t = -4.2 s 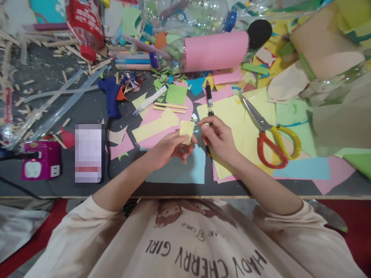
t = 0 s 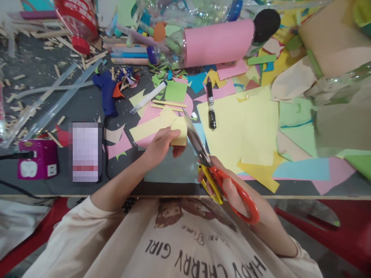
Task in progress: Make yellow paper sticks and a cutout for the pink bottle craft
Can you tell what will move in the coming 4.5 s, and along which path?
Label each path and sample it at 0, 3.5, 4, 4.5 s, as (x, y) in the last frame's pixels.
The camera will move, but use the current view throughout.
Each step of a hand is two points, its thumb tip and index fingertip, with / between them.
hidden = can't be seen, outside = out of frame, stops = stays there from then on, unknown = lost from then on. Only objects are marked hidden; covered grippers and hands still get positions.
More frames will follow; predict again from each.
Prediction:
rounded yellow paper cutout: (179, 131) (177, 125) (175, 123) (174, 127)
left hand: (181, 132)/(179, 152) (179, 126)/(184, 135) (186, 126)/(185, 137) (183, 132)/(182, 144)

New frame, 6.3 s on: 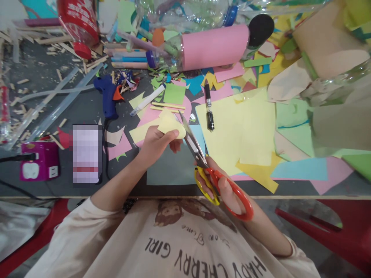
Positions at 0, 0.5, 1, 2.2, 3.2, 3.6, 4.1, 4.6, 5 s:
scissors with red and yellow handles: (211, 170) hidden hidden (282, 128) stops
rounded yellow paper cutout: (172, 125) (172, 124) (165, 120) (190, 141) (201, 120) (202, 112) (195, 117) (189, 128) (186, 130)
second rounded yellow paper cutout: hidden hidden hidden hidden (169, 115) (165, 118) (178, 125) (187, 135) hidden
left hand: (179, 133)/(179, 142) (178, 132)/(178, 142) (171, 125)/(175, 134) (193, 145)/(177, 152) (181, 123)/(175, 134) (170, 124)/(156, 115) (187, 129)/(174, 129) (198, 144)/(188, 136) (198, 139)/(185, 137)

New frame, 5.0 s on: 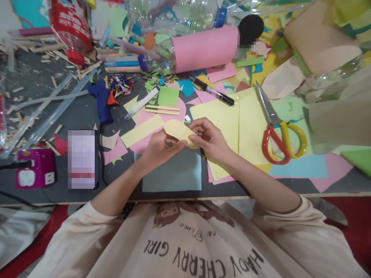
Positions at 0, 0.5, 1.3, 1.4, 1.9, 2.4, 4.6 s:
blue hot glue gun: (102, 97) (102, 97) (102, 97) (102, 97) (102, 97) (102, 97) (85, 83)
rounded yellow paper cutout: (180, 132) (178, 136) (180, 136) (181, 136) (183, 138) (184, 139) (190, 128)
left hand: (192, 141)/(181, 139) (184, 135)/(179, 130) (185, 134)/(179, 131) (185, 135)/(179, 132) (189, 139)/(183, 134) (189, 139)/(186, 134) (96, 96)/(78, 92)
right hand: (187, 137)/(188, 131) (189, 134)/(183, 130) (185, 137)/(185, 130) (183, 139)/(186, 136) (184, 138)/(191, 145) (183, 138)/(191, 145) (192, 125)/(202, 135)

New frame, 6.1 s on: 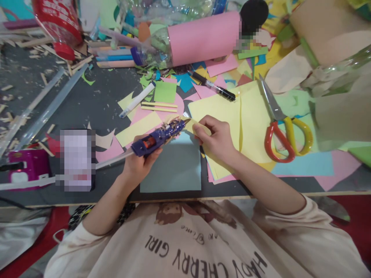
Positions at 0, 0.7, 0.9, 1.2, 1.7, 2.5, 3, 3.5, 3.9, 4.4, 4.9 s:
blue hot glue gun: (158, 137) (158, 138) (158, 138) (158, 137) (160, 136) (163, 143) stops
rounded yellow paper cutout: (196, 127) (195, 127) (195, 127) (195, 126) (194, 125) (192, 117) (193, 114) (191, 115) (190, 115) stops
right hand: (193, 125)/(200, 137) (192, 125)/(198, 137) (192, 125)/(199, 137) (193, 125)/(200, 137) (194, 123)/(199, 136) (197, 117)/(204, 128) (198, 115)/(205, 126) (195, 118)/(203, 129) (195, 118)/(202, 130) (197, 119)/(201, 133) (196, 120)/(201, 133)

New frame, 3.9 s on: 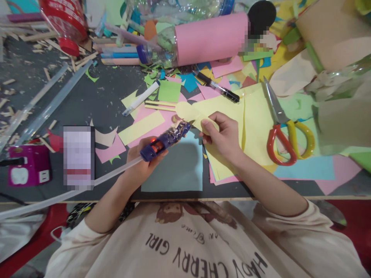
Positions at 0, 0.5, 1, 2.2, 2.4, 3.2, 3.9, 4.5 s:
blue hot glue gun: (164, 141) (165, 140) (167, 141) (168, 141) (169, 141) (98, 121) (95, 90) (104, 94)
rounded yellow paper cutout: (195, 115) (195, 117) (194, 118) (193, 120) (195, 116) (204, 109) (202, 109) (196, 115)
left hand: (165, 150)/(157, 140) (165, 151)/(158, 140) (167, 153)/(161, 142) (168, 153)/(160, 141) (168, 153)/(160, 141) (114, 126)/(108, 136) (105, 93)/(92, 103) (175, 117)/(168, 113)
right hand: (201, 118)/(206, 131) (202, 119)/(205, 133) (201, 120)/(204, 133) (200, 122)/(203, 134) (202, 118)/(205, 132) (211, 109)/(214, 121) (209, 110)/(211, 121) (204, 115)/(206, 126)

